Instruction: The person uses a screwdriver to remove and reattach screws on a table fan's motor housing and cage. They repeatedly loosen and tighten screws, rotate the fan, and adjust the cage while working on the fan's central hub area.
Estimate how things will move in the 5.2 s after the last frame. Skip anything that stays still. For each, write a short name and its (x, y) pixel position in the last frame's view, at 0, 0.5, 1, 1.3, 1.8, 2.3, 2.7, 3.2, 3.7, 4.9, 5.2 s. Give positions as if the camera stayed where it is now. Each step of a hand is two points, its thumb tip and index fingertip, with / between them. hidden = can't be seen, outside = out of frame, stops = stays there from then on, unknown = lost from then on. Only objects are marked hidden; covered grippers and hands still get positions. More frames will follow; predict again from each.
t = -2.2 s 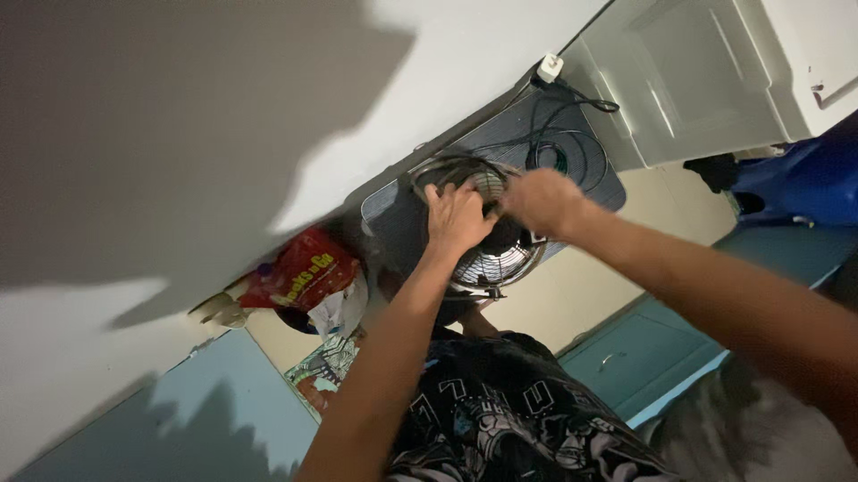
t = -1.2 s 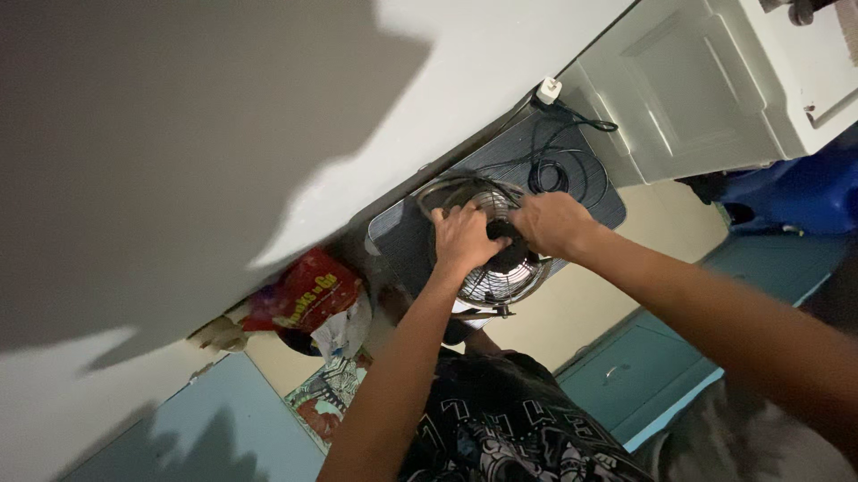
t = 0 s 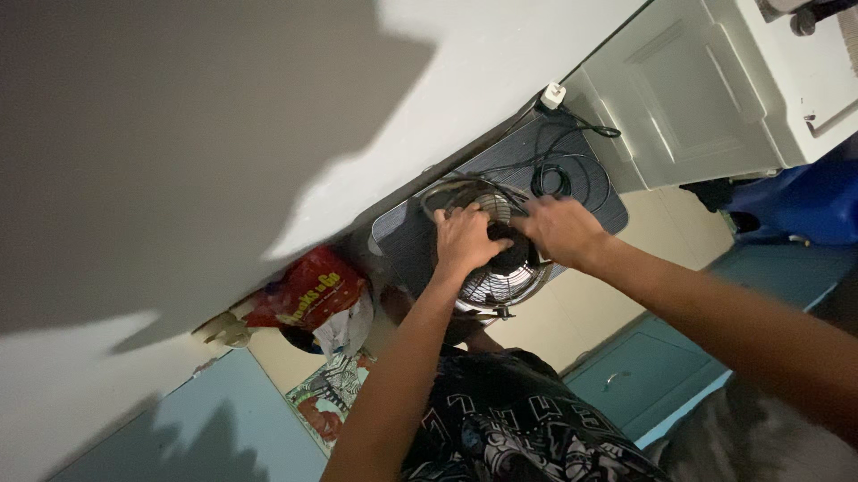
right hand: (542, 244)/(522, 223) (522, 243)/(517, 229) (532, 249)/(534, 240) (540, 247)/(533, 235) (533, 235)/(533, 218) (523, 239)/(522, 235) (530, 240)/(530, 231) (543, 252)/(535, 234) (533, 236)/(531, 227) (532, 238)/(527, 226) (524, 241)/(524, 231)

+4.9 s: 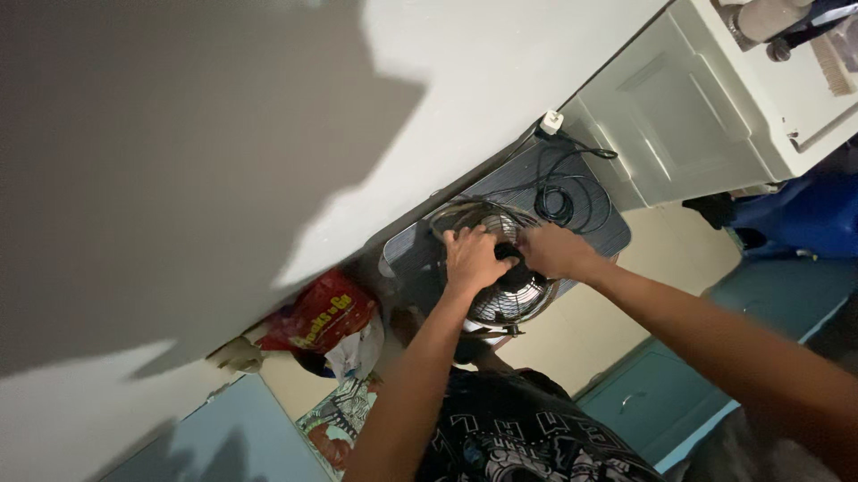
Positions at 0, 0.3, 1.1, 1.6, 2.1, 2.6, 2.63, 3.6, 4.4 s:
black-handled screwdriver: (523, 248) (518, 248) (526, 252) (521, 249) (521, 250) (521, 249) (521, 249) (532, 251) (544, 244)
left hand: (515, 263)/(497, 244) (516, 263)/(501, 243) (515, 264)/(499, 246) (513, 266)/(503, 248) (517, 264)/(503, 249) (514, 264)/(501, 247) (514, 265)/(498, 249) (513, 266)/(496, 252) (500, 245)/(497, 227)

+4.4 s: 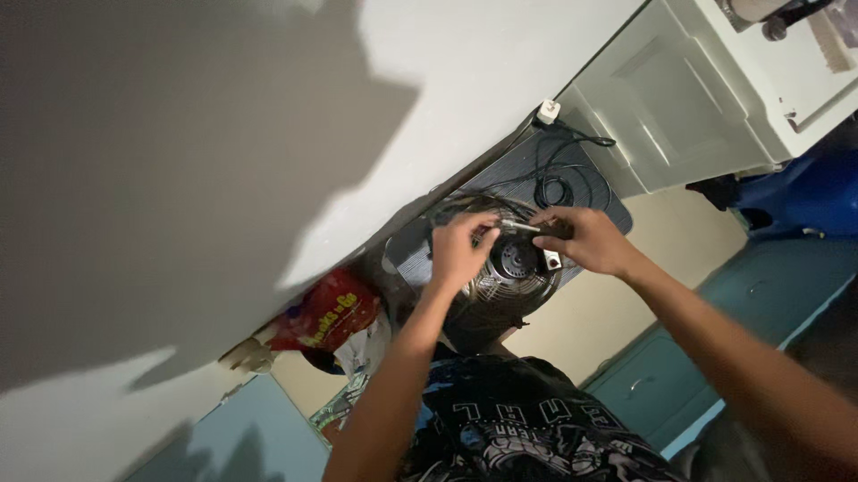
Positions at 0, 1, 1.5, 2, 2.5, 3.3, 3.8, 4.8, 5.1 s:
black-handled screwdriver: (542, 230) (539, 259) (524, 236) (518, 235) (514, 240) (513, 241) stops
left hand: (497, 233)/(494, 216) (488, 265)/(482, 248) (500, 264)/(493, 236) (498, 264)/(493, 247) (493, 266)/(489, 251) (498, 262)/(495, 253) (492, 248)/(493, 246) (488, 251)/(483, 244) (488, 254)/(482, 249)
right hand: (541, 244)/(535, 227) (538, 265)/(533, 249) (524, 237)/(527, 237) (528, 237)/(531, 236) (526, 244)/(521, 241) (528, 255)/(523, 248) (523, 251)/(525, 249) (520, 260)/(515, 252) (514, 253)/(535, 256)

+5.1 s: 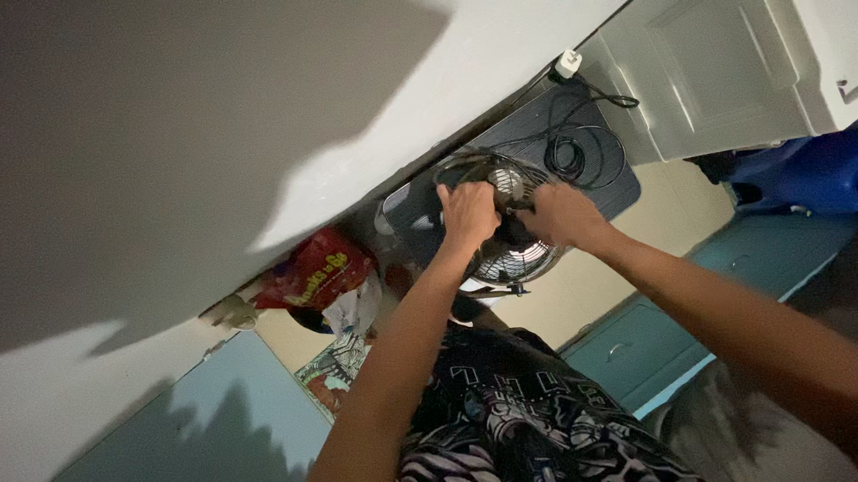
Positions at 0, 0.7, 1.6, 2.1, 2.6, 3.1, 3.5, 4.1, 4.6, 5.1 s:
black-handled screwdriver: (523, 210) (534, 220) (536, 222) (521, 212) (535, 215) (520, 215) (523, 217) (519, 213) (519, 214) (527, 218)
right hand: (522, 215)/(543, 221) (524, 213)/(535, 222) (528, 223)/(527, 225) (531, 224)/(529, 217) (528, 211)/(532, 222) (547, 232)/(523, 211) (528, 227)/(522, 199) (539, 229)/(528, 212) (533, 231)/(526, 223) (532, 217)/(532, 224)

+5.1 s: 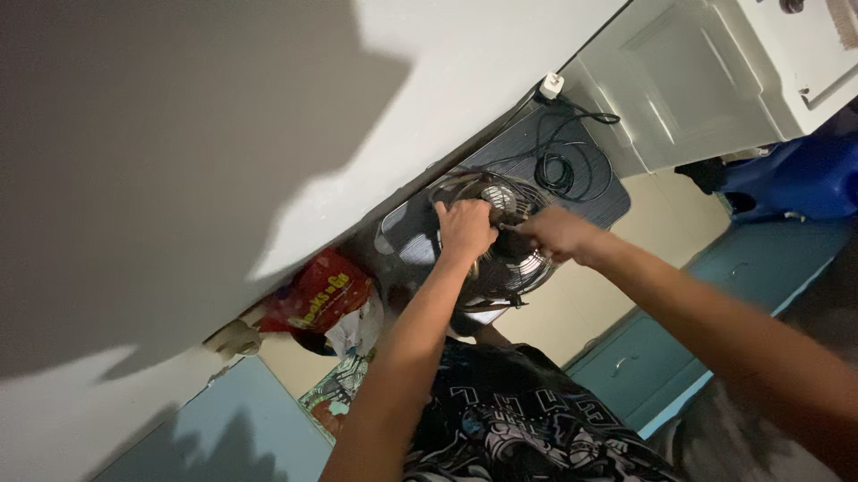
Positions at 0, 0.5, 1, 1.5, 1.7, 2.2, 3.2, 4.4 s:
right hand: (523, 229)/(525, 236) (528, 247)/(524, 234) (524, 226)/(519, 229) (517, 238)/(508, 232) (535, 237)/(506, 212) (525, 222)/(525, 214) (500, 226)/(508, 239) (530, 242)/(522, 247)

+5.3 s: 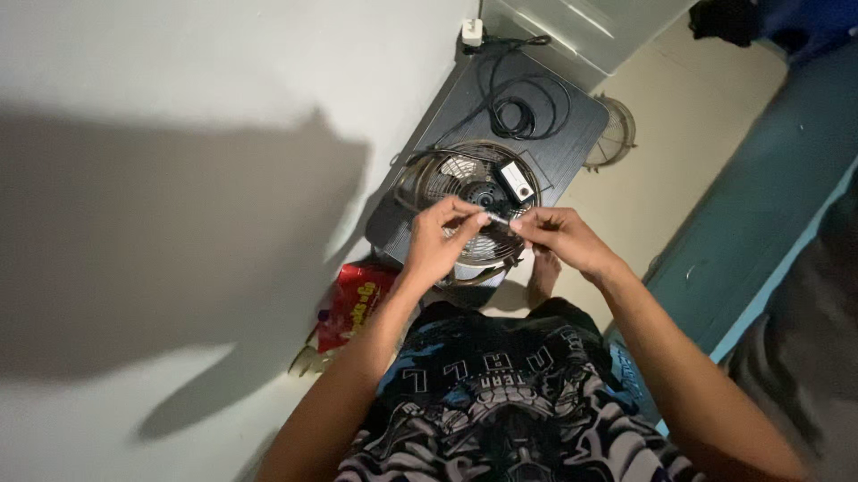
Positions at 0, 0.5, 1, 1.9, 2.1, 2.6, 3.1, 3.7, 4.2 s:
small metal cage fan: (479, 204) (479, 204) (479, 204) (479, 204) (479, 204) (387, 209) (406, 201) (399, 184) (381, 154)
black-handled screwdriver: (511, 224) (522, 206) (503, 196) (475, 223) (483, 215) (542, 190) (576, 190) (549, 187) (523, 171)
left hand: (485, 219)/(481, 214) (475, 176)/(478, 170) (451, 176)/(454, 156) (442, 221)/(442, 211) (426, 211)/(424, 193) (449, 266)/(435, 217) (432, 252)/(413, 238) (437, 194)/(409, 164) (417, 195)/(386, 167)
right hand: (515, 226)/(516, 237) (516, 179)/(500, 210) (501, 187)/(499, 208) (473, 217)/(479, 235) (487, 213)/(487, 222) (540, 194)/(547, 190) (580, 185)/(579, 194) (552, 187)/(549, 195) (525, 172)/(526, 175)

